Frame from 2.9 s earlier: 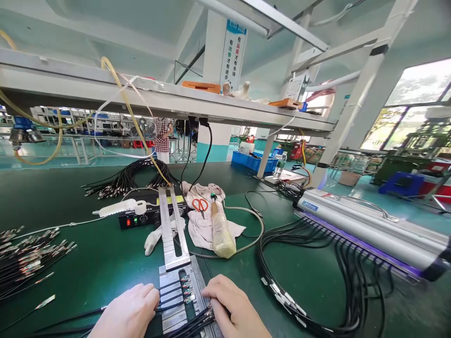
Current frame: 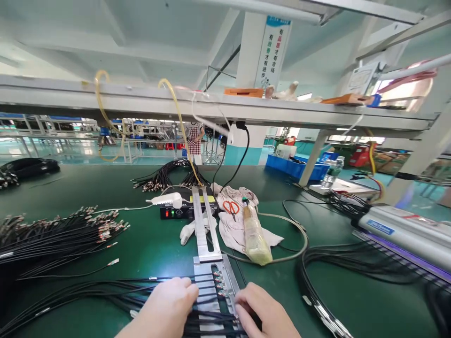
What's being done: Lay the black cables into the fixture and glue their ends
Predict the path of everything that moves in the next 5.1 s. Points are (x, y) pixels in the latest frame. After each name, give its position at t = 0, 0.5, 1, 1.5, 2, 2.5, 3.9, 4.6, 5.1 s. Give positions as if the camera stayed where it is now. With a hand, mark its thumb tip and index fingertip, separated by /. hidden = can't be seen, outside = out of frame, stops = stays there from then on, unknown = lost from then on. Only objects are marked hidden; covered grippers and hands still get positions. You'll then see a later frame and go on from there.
left hand: (185, 304)/(190, 307) (174, 295)/(186, 311) (176, 293)/(181, 311) (181, 296)/(189, 308) (178, 304)/(202, 311) (185, 313)/(204, 310) (178, 311)/(195, 317) unknown
right hand: (240, 302)/(234, 310) (243, 310)/(231, 313) (241, 315)/(236, 326) (225, 313)/(216, 302) (209, 324)/(210, 309) (215, 320)/(211, 310) (232, 319)/(218, 311) (229, 314)/(216, 297) (247, 300)/(230, 290)

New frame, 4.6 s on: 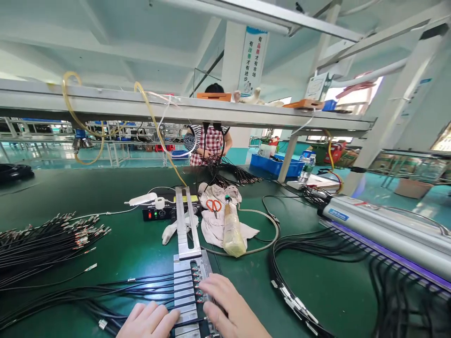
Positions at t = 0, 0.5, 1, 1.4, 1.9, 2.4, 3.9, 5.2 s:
black cable with metal tip: hidden hidden hidden hidden hidden outside (145, 330) (148, 322)
right hand: (203, 305)/(193, 290) (219, 289)/(205, 282) (219, 293)/(205, 292) (212, 317)/(192, 313) (197, 329)/(187, 321) (219, 298)/(202, 292) outside/(190, 335) (222, 303)/(202, 301)

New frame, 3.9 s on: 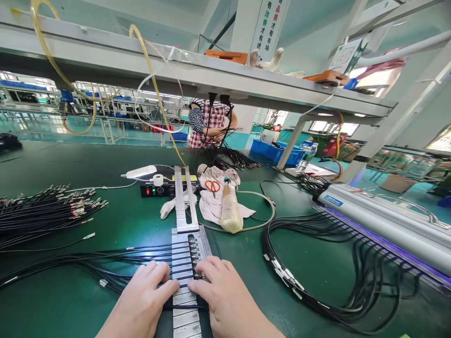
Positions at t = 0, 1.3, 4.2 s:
black cable with metal tip: hidden (138, 300) (145, 286)
left hand: (161, 285)/(175, 289) (149, 295)/(156, 302) unknown
right hand: (201, 299)/(186, 294) (219, 270)/(199, 267) (219, 292)/(197, 262)

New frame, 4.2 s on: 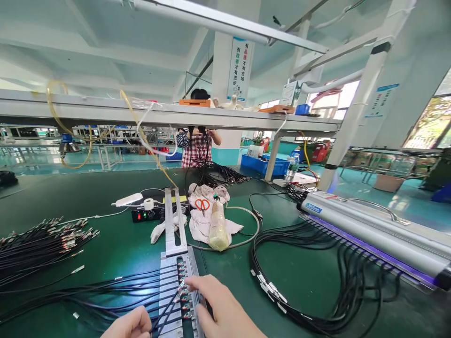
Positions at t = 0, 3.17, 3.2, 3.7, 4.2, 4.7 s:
right hand: (203, 312)/(182, 284) outside outside outside (207, 324)/(189, 327) (210, 326)/(191, 334)

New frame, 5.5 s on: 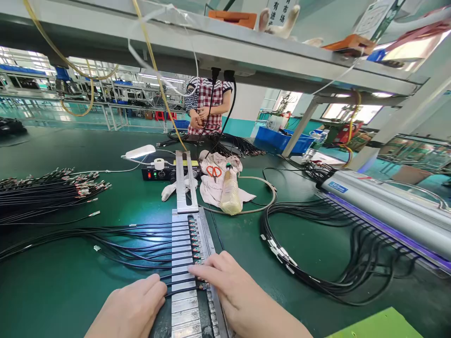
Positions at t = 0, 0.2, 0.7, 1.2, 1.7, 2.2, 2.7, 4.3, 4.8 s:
black cable with metal tip: (144, 300) (144, 301) (140, 301) (133, 307) stops
black cable with metal tip: hidden hidden hidden hidden (144, 336) (140, 316) (144, 317) (135, 318) (138, 319)
left hand: (157, 293)/(160, 307) (160, 298)/(166, 289) (158, 311)/(174, 293) outside (164, 305)/(155, 326) (159, 295)/(158, 316) (148, 303)/(160, 325) (155, 310)/(166, 302) unknown
right hand: (210, 287)/(182, 279) (206, 299)/(183, 293) (210, 288)/(186, 292) (216, 277)/(199, 277) (219, 280)/(201, 283) (222, 284)/(200, 283) (220, 287)/(200, 286) (201, 305)/(183, 301) (215, 279)/(193, 268)

